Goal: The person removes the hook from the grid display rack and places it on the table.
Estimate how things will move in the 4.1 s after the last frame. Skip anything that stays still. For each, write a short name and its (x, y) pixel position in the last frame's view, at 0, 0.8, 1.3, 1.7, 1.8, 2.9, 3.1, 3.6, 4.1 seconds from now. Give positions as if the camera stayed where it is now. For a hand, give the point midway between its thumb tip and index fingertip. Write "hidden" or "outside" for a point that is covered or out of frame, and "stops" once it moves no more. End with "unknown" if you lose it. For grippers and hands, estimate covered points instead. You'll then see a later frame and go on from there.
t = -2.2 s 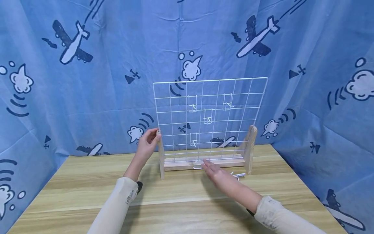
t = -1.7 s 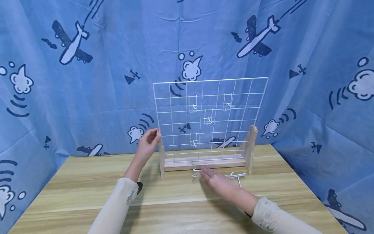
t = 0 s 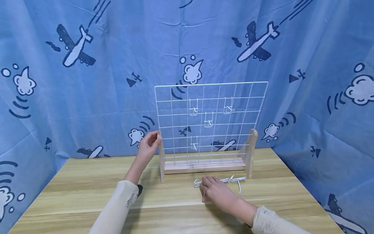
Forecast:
right hand: (207, 192) (207, 187) (205, 172) (205, 159) (204, 156) (200, 147) stops

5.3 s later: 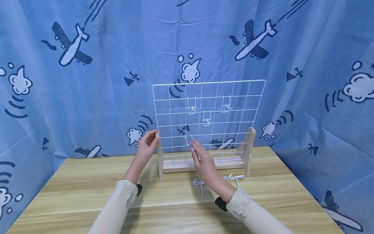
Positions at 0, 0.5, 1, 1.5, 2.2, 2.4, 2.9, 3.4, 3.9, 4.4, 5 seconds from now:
white metal hook: (189, 143) (186, 148) (185, 154) (183, 164) (181, 173) (180, 176) (180, 180) (180, 182) (179, 182) stops
right hand: (197, 146) (194, 153) (193, 161) (191, 171) (190, 178) (191, 180) (190, 182) (191, 182) (185, 187) (184, 193) (183, 194)

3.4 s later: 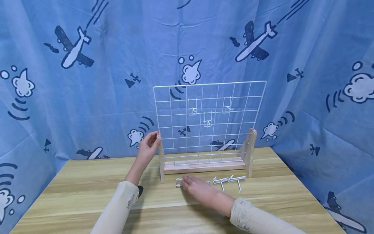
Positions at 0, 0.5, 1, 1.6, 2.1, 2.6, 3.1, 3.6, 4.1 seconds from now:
right hand: (192, 184) (186, 188) (185, 194) (185, 195) (184, 195) (187, 184) (196, 167) (205, 148) (227, 121)

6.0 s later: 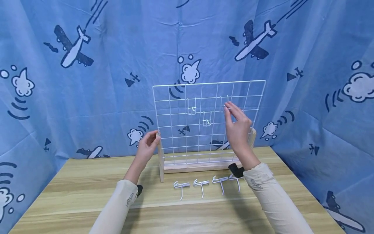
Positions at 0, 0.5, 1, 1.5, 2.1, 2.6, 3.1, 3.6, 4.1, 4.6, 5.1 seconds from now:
white metal hook: (225, 105) (226, 102) (229, 100) (233, 101) (234, 110) (235, 118) (235, 128) (234, 139) (234, 152) (232, 165) (230, 176)
right hand: (232, 106) (233, 103) (236, 101) (239, 104) (242, 114) (243, 123) (244, 135) (245, 147) (245, 159) (242, 173) (239, 182)

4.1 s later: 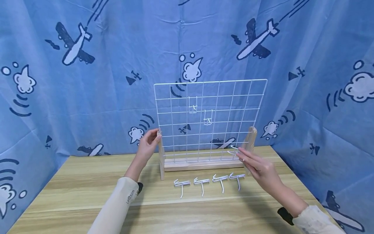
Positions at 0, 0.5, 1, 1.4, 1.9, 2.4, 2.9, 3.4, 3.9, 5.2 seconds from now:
white metal hook: (235, 151) (233, 164) (230, 176) (229, 179) (228, 183) (227, 184) (229, 185) (228, 186) (231, 187) (231, 187)
right hand: (246, 159) (243, 173) (240, 182) (240, 185) (239, 188) (236, 190) (237, 195) (236, 196) (233, 183) (225, 128)

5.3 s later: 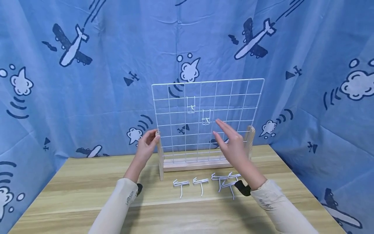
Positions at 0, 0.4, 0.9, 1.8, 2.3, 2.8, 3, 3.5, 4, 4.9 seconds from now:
white metal hook: (206, 120) (206, 120) (206, 119) (206, 115) (207, 114) (210, 116) (210, 119) (210, 127) (211, 137) (209, 163)
right hand: (221, 127) (215, 122) (212, 120) (212, 118) (214, 117) (218, 120) (220, 123) (220, 132) (221, 143) (218, 169)

